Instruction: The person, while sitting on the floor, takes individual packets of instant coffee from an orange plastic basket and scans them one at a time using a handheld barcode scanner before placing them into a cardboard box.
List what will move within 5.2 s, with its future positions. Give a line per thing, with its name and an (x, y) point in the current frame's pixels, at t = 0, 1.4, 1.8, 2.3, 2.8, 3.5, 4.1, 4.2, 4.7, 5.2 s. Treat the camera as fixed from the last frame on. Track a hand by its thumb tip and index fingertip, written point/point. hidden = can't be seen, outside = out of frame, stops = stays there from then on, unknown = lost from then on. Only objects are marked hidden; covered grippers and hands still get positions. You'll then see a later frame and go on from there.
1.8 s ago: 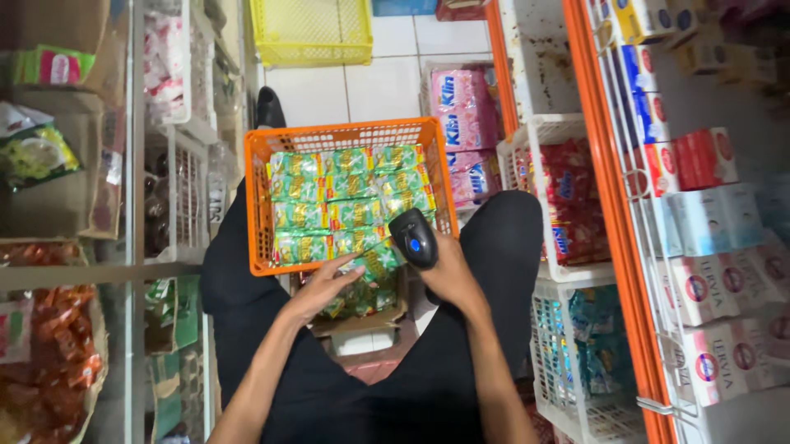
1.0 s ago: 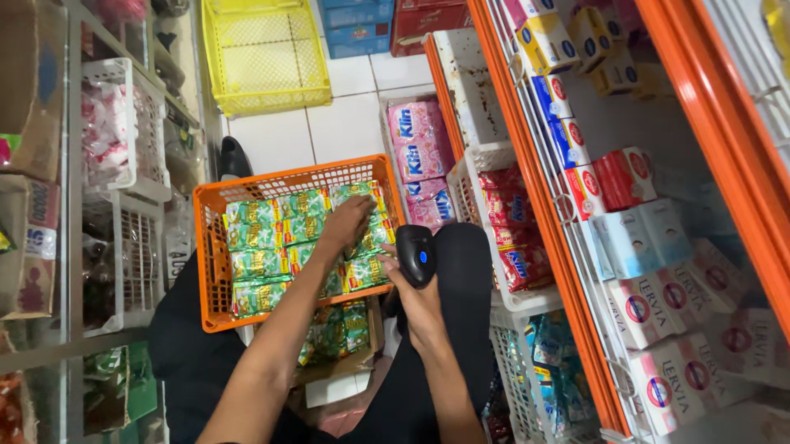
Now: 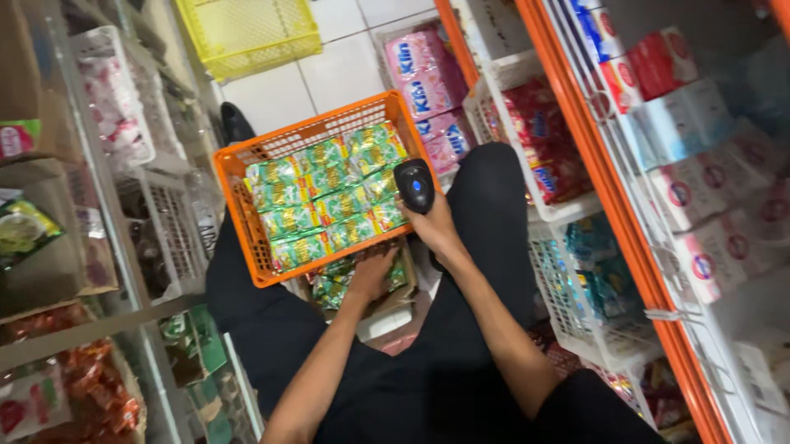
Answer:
black handheld barcode scanner: (415, 185) (389, 255) (413, 244) (363, 301) (349, 285) (340, 278) (345, 276) (346, 277) (355, 265) (419, 182)
green sachet: hidden (380, 270) (375, 248) (330, 232) (316, 231) (317, 230) (338, 231) (338, 232) (357, 279) (369, 206)
left hand: (388, 284)/(396, 246) (384, 314)/(380, 296) (383, 314)/(377, 287) (326, 259)/(303, 243) (295, 245)/(298, 234) (298, 247)/(296, 237) (329, 259)/(324, 238) (330, 258)/(325, 237) (354, 301)/(350, 248) (341, 222)/(323, 204)
right hand: (397, 205)/(400, 194) (374, 290)/(378, 270) (389, 267)/(397, 260) (348, 324)/(357, 321) (333, 300)/(341, 294) (326, 294)/(335, 294) (329, 292)/(335, 291) (330, 293)/(336, 292) (356, 275)/(344, 240) (394, 195)/(403, 187)

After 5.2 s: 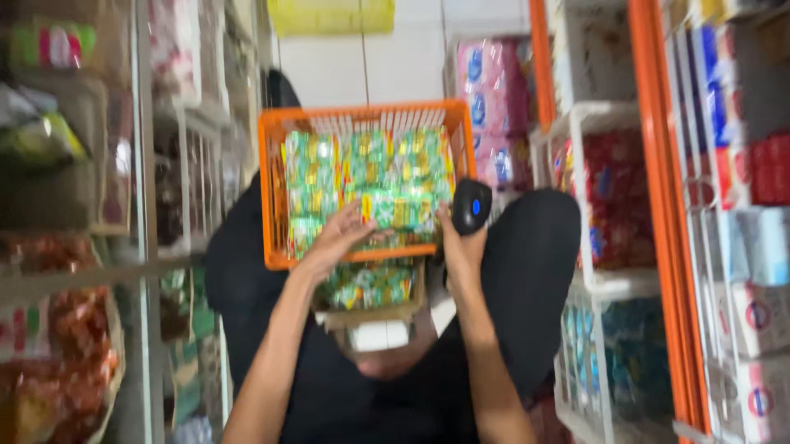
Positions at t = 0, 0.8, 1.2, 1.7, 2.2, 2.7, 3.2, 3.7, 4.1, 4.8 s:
black handheld barcode scanner: (470, 206) (458, 208) (450, 214) (413, 252) (448, 289) (422, 273) (397, 263) (346, 270) (329, 284) (351, 266)
green sachet: (401, 210) (413, 146) stops
green sachet: hidden hidden hidden hidden hidden (366, 306) (335, 306) (277, 233) (274, 239) (290, 248)
left hand: (376, 224)/(360, 197) (425, 166)/(434, 141) (370, 222)/(372, 204) (359, 305)/(359, 293) (378, 316)/(383, 309) (347, 303)/(353, 288) (326, 307)/(359, 278) (270, 234)/(277, 223) (269, 239)/(276, 215) (294, 246)/(285, 215)
right hand: (440, 212)/(451, 205) (430, 217)/(436, 212) (418, 221)/(429, 217) (390, 260)/(398, 265) (424, 290)/(426, 295) (386, 299)/(403, 283) (353, 288)/(360, 264) (340, 284)/(349, 282) (333, 299)/(335, 293) (338, 288)/(348, 274)

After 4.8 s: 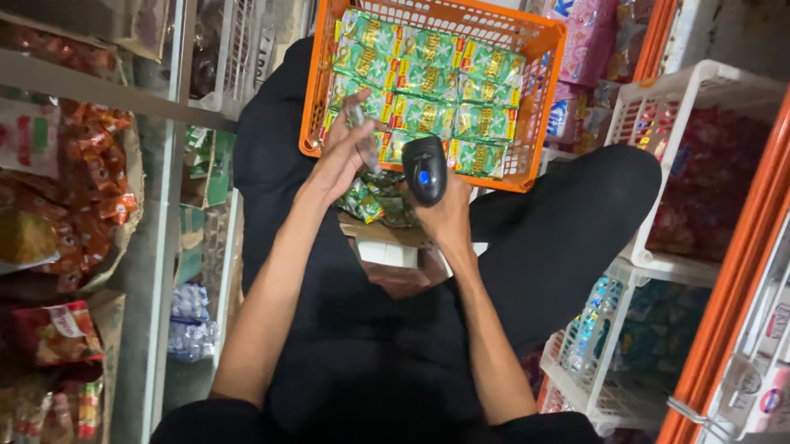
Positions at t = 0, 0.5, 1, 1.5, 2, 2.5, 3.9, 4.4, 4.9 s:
black handheld barcode scanner: (425, 170) (430, 165) (470, 162) (471, 158) (459, 159) (490, 132) (476, 204) (473, 207) (494, 220)
green sachet: (363, 133) (359, 121) (453, 78) (449, 51) (445, 48) hidden hidden hidden (442, 48)
green sachet: hidden hidden hidden hidden hidden hidden (415, 209) (419, 208) (417, 238)
left hand: (370, 132)/(366, 97) (373, 118)/(382, 109) (453, 83)/(470, 50) (453, 70)/(476, 31) (454, 75)/(470, 49) (369, 171)/(372, 154) (409, 198)/(411, 185) (407, 202)/(399, 193) (399, 269)/(425, 216)
right hand: (405, 188)/(419, 178) (429, 184)/(432, 165) (458, 173)/(460, 167) (455, 168)/(457, 158) (442, 168)/(447, 160) (466, 138)/(473, 133) (457, 197)/(450, 203) (454, 205)/(452, 208) (449, 231)/(469, 223)

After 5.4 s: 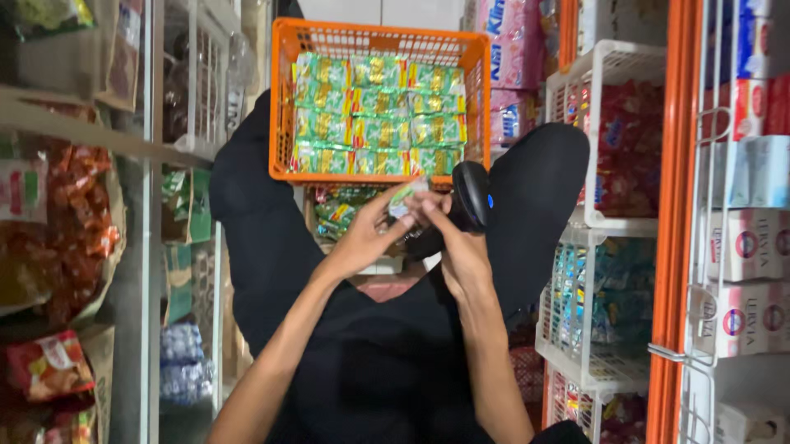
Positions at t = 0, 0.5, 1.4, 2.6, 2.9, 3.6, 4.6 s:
black handheld barcode scanner: (472, 197) (399, 234) (380, 233) (428, 156) (432, 151) (380, 159) (437, 213)
green sachet: (409, 201) (345, 183) (325, 174) (377, 176) (353, 82) (305, 33) hidden
left hand: (414, 231)/(419, 183) (343, 184)/(354, 172) (359, 190)/(336, 162) (371, 206)/(375, 166) (351, 105)/(348, 73) (315, 89)/(329, 43) (376, 266)/(369, 261)
right hand: (430, 204)/(438, 198) (385, 257)/(393, 257) (385, 252)/(386, 242) (392, 173)/(404, 167) (408, 157)/(413, 152) (378, 170)/(389, 138) (419, 230)/(433, 220)

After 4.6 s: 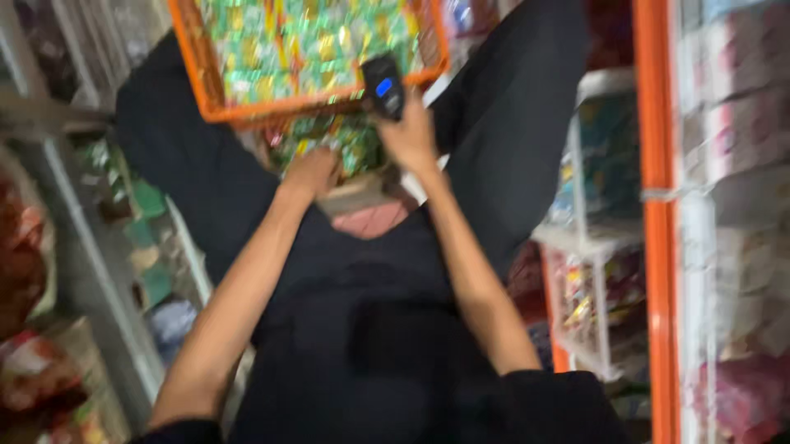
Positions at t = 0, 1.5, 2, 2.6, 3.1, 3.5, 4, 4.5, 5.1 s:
black handheld barcode scanner: (384, 86) outside outside outside outside outside (424, 42) (402, 95) (401, 111)
green sachet: hidden outside outside (315, 5) (379, 2) outside outside stops
left hand: (342, 171)/(334, 168) outside outside outside outside outside (317, 154)/(310, 145) (319, 136)/(323, 127) (341, 113)/(344, 103)
right hand: (370, 112)/(383, 97) outside outside outside outside outside (400, 53)/(399, 59) (378, 106)/(380, 107) (379, 111)/(382, 119)

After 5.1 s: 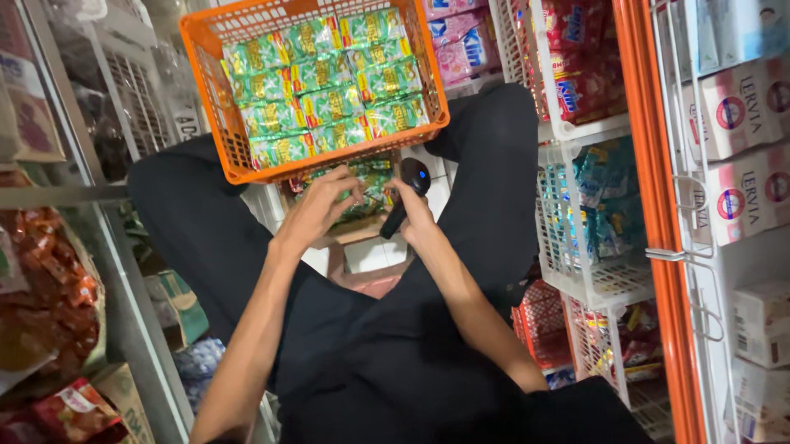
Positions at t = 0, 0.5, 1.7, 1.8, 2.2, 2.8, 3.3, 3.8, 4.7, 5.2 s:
black handheld barcode scanner: (412, 180) (428, 150) (438, 154) (433, 145) (464, 46) (480, 60) (648, 223) (589, 207) (420, 157) (408, 157)
green sachet: (370, 191) (365, 140) (390, 163) (387, 171) (387, 64) (391, 57) (392, 73) stops
left hand: (354, 196)/(355, 188) (366, 158)/(365, 137) (402, 195)/(398, 137) (393, 196)/(402, 139) (379, 47)/(379, 34) (396, 59)/(408, 19) (356, 201)/(358, 182) (350, 213)/(341, 187) (334, 217)/(336, 213) (353, 160)/(358, 145)
right hand: (392, 182)/(395, 187) (394, 159)/(404, 156) (416, 166)/(458, 121) (428, 153)/(448, 106) (428, 63)/(447, 47) (448, 61)/(461, 67) (566, 238)/(673, 138) (518, 215)/(532, 145) (394, 166)/(396, 173) (376, 182)/(388, 165)

